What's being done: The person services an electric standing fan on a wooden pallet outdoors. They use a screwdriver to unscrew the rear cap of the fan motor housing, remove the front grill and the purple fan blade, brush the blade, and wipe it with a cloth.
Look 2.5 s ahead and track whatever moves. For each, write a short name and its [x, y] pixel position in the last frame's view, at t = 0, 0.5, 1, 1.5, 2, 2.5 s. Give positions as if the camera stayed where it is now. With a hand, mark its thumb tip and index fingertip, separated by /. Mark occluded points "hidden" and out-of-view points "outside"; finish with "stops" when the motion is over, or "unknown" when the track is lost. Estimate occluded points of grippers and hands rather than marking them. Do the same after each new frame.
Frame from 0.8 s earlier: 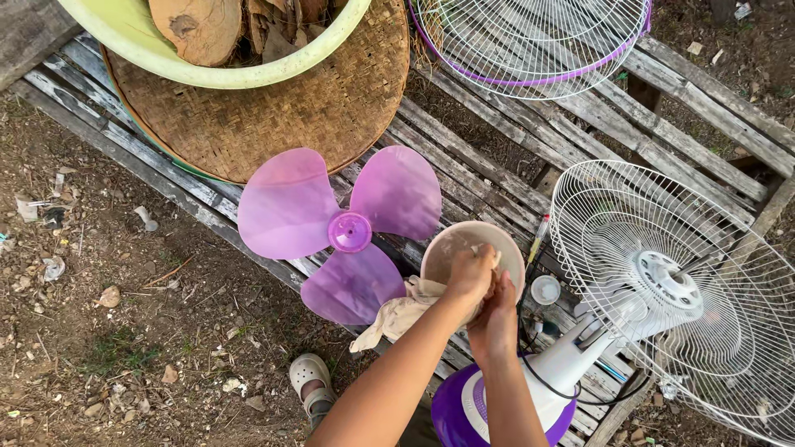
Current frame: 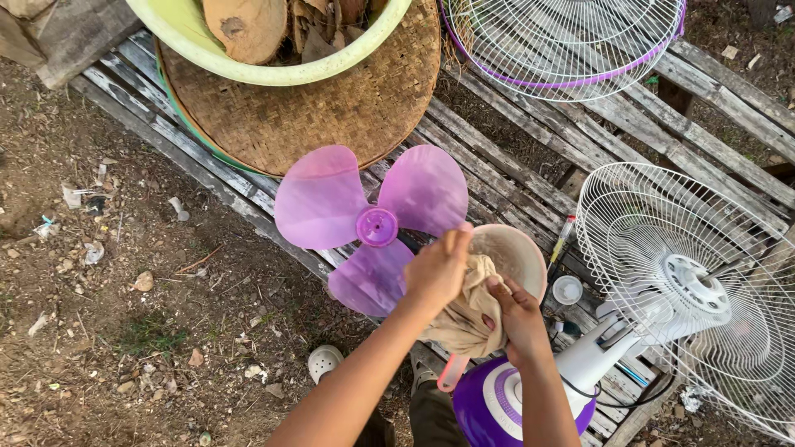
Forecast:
beige cloth: [470, 310] [439, 323] [404, 319] [409, 326] [421, 336] [418, 317]
left hand: [466, 241]/[455, 270] [361, 270]/[349, 258] [346, 275]/[351, 271] [347, 276]/[352, 271] [356, 279]/[354, 276] [355, 280]/[355, 275]
right hand: [499, 280]/[487, 273] [451, 310]/[454, 299] [344, 293]/[359, 267] [344, 311]/[349, 284] [373, 320]/[362, 292] [396, 276]/[381, 246]

